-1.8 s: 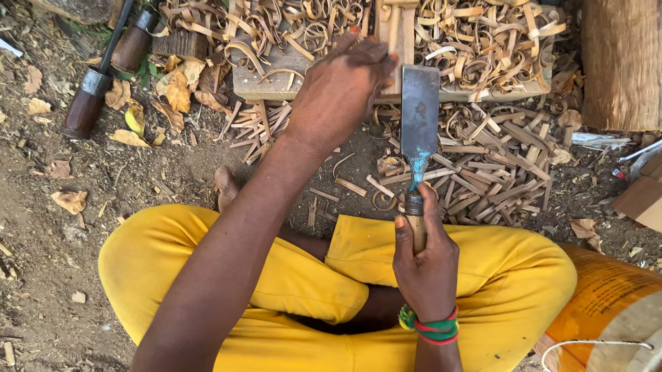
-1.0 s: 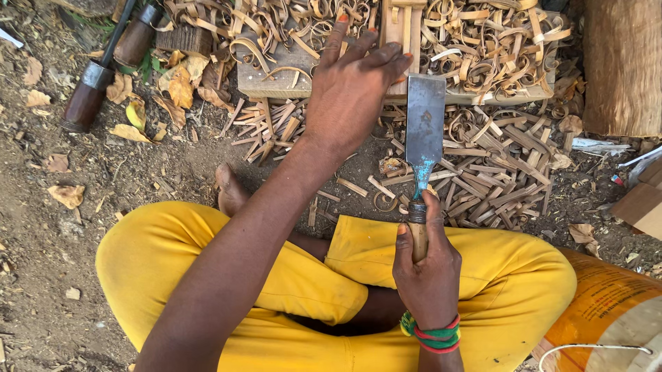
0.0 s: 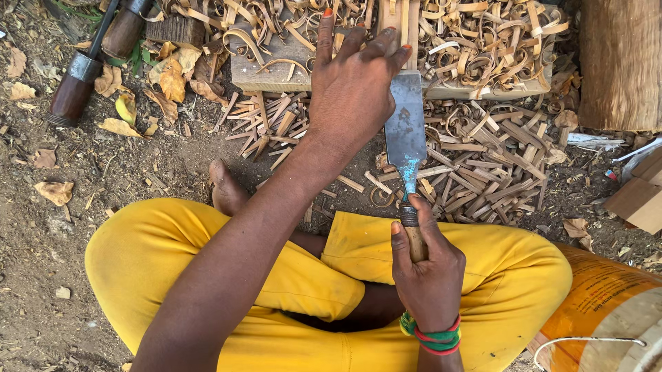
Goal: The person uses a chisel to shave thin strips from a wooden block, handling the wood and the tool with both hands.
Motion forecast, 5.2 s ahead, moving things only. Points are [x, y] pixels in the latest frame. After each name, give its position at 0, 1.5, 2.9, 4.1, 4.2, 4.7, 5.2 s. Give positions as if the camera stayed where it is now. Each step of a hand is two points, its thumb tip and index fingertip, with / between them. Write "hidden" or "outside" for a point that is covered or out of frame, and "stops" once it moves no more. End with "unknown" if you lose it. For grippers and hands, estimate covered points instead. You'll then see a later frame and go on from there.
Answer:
wide flat chisel with wooden handle: [408, 165] [399, 139] [433, 160] [409, 127] [408, 119] [443, 117] [417, 156]
left hand: [370, 79]/[401, 54] [402, 120]/[400, 111] [363, 50]/[389, 31] [404, 115]/[401, 105] [402, 112]/[401, 106] [372, 74]/[393, 48] [378, 72]/[393, 58]
right hand: [396, 225]/[414, 197] [384, 197]/[399, 153] [411, 217]/[430, 191] [393, 188]/[409, 150] [393, 182]/[407, 146] [414, 172]/[435, 137] [399, 213]/[424, 183]

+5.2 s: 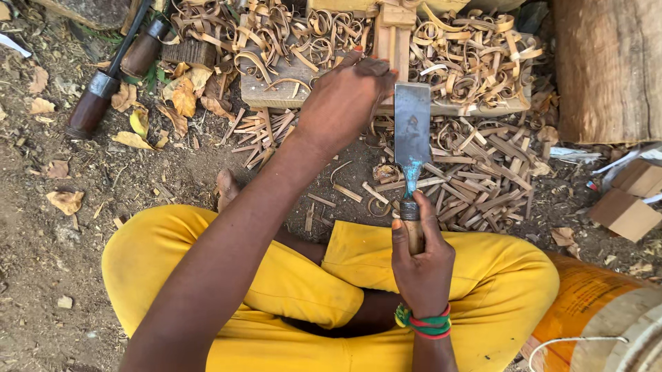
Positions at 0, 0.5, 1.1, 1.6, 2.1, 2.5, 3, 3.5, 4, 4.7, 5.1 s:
wide flat chisel with wooden handle: [412, 167] [412, 175] [402, 176] [399, 176] [400, 175] [407, 178] [395, 133] [402, 118] [425, 171] [416, 147] [407, 124]
thin pale wooden strip: [392, 54] [394, 54] [395, 50] [395, 50] [395, 51] [395, 60] [395, 55] [395, 51] [396, 47] [361, 27] [368, 37]
left hand: [375, 91]/[388, 79] [374, 95]/[395, 77] [362, 95]/[394, 75] [365, 99]/[394, 76] [365, 99]/[394, 77] [392, 139]/[398, 126] [401, 129]/[399, 127] [368, 108]/[382, 90] [370, 85]/[405, 81] outside [354, 1]/outside
right hand: [397, 221]/[419, 193] [396, 227]/[418, 198] [390, 231]/[410, 203] [388, 233]/[407, 206] [391, 231]/[406, 205] [395, 238]/[408, 209] [384, 196]/[400, 156] [386, 165]/[403, 127] [408, 222]/[421, 196] [401, 205]/[417, 177] [400, 184]/[415, 152]

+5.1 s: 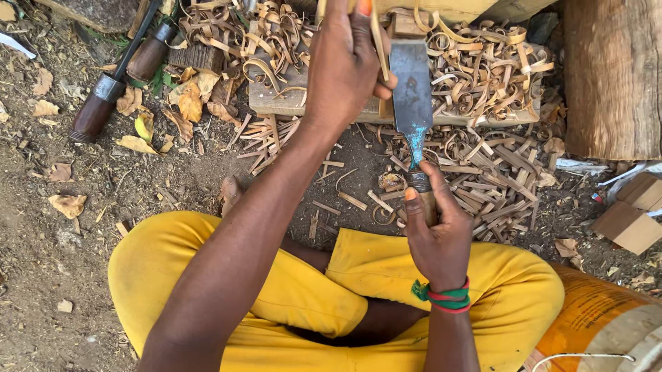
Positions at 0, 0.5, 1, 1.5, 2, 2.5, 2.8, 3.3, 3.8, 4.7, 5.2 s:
wide flat chisel with wooden handle: [416, 134] [422, 131] [465, 178] [451, 191] [442, 189] [438, 190] [435, 190] [435, 187] [437, 186] [527, 216] [547, 205]
thin pale wooden strip: [380, 46] [388, 97] [392, 57] hidden hidden hidden hidden hidden [359, 95] hidden hidden
left hand: [367, 10]/outside [388, 79]/[393, 61] [386, 64]/[395, 31] [358, 52]/[371, 17] [353, 94]/[367, 70] [366, 122]/[393, 83] [389, 82]/[432, 46] [340, 99]/[351, 73] [368, 87]/[365, 52] [296, 112]/[311, 92] [357, 158]/[368, 145]
right hand: [407, 194]/[423, 162] [424, 182]/[427, 150] [461, 221]/[461, 197] [444, 230]/[448, 204] [436, 228]/[442, 204] [433, 229]/[436, 204] [430, 228]/[433, 204] [428, 227]/[434, 201] [431, 224]/[437, 197] [497, 251]/[523, 221] [504, 250]/[525, 255]

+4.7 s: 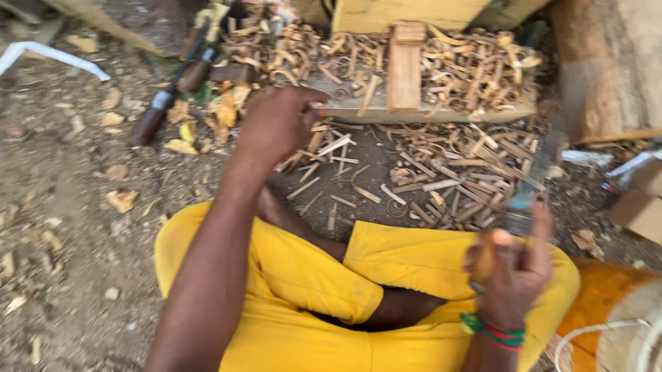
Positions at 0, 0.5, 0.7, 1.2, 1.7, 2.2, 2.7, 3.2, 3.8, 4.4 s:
wide flat chisel with wooden handle: [528, 194] [553, 194] [544, 189] [544, 193] [542, 193] [508, 157] [462, 162] [458, 161] stops
short tan wooden strip: hidden hidden hidden hidden [433, 138] [408, 90] [402, 74] [399, 67] [393, 68] [402, 74]
left hand: [314, 116]/[327, 99] [369, 153]/[379, 142] [383, 158]/[392, 151] [407, 178]/[412, 174] [431, 122]/[438, 112] [406, 84]/[404, 60] [409, 85]/[406, 70] [391, 102]/[406, 90] [395, 106]/[398, 97] [406, 104]/[399, 93]
right hand: [502, 228]/[526, 201] [515, 240]/[537, 245] [512, 228]/[527, 236] [508, 228]/[537, 221] [508, 228]/[536, 221] [472, 198]/[478, 194] [436, 196]/[445, 182] [434, 197]/[444, 183] [434, 196]/[443, 182] [433, 196]/[440, 186]

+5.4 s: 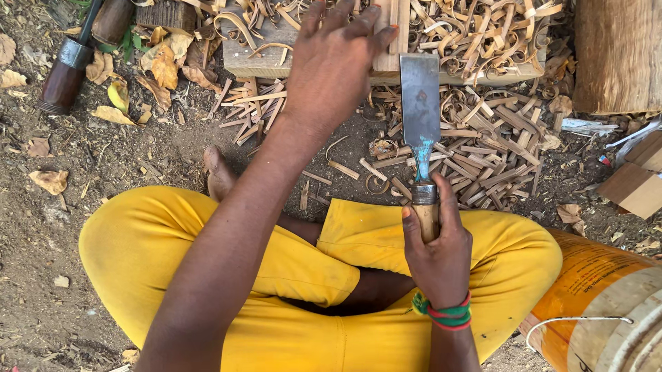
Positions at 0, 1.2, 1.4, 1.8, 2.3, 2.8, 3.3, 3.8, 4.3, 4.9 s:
wide flat chisel with wooden handle: [422, 150] [401, 152] [401, 153] [403, 152] [400, 155] [394, 137] [390, 114] [392, 78] [452, 122] [403, 118]
left hand: [354, 58]/[390, 30] [365, 61]/[397, 35] [365, 63]/[397, 35] [367, 64]/[396, 36] [400, 126]/[402, 99] [402, 124]/[403, 106] [397, 94]/[398, 83] [393, 69]/[400, 51] [339, 57]/[366, 30] [353, 41]/[375, 25]
right hand: [405, 207]/[431, 176] [393, 209]/[413, 179] [394, 209]/[413, 181] [395, 208]/[414, 180] [395, 214]/[408, 182] [383, 191]/[402, 153] [379, 171]/[392, 135] [376, 129]/[393, 90] [434, 167]/[449, 131] [392, 173]/[407, 141]

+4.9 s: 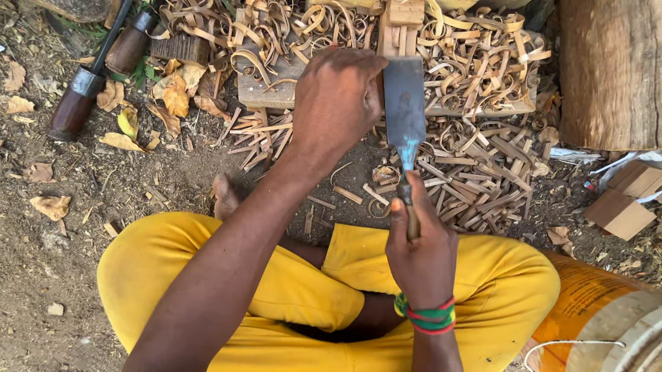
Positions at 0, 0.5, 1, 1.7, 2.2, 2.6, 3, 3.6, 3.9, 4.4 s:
wide flat chisel with wooden handle: [408, 149] [429, 144] [443, 173] [430, 171] [418, 176] [417, 177] [416, 179] [400, 180] stops
left hand: [359, 75]/[380, 61] [378, 78]/[395, 64] [382, 87]/[390, 81] [391, 83]/[385, 72] [378, 91]/[389, 68] [373, 89]/[385, 68] [372, 95]/[394, 72] [367, 94]/[394, 68] stops
right hand: [397, 201]/[411, 171] [421, 196]/[430, 164] [431, 219]/[440, 193] [419, 219]/[428, 192] [400, 232]/[422, 202] [398, 234]/[422, 200] [400, 234]/[421, 203] [388, 240]/[406, 211] [387, 238]/[406, 209] [388, 236]/[403, 205]

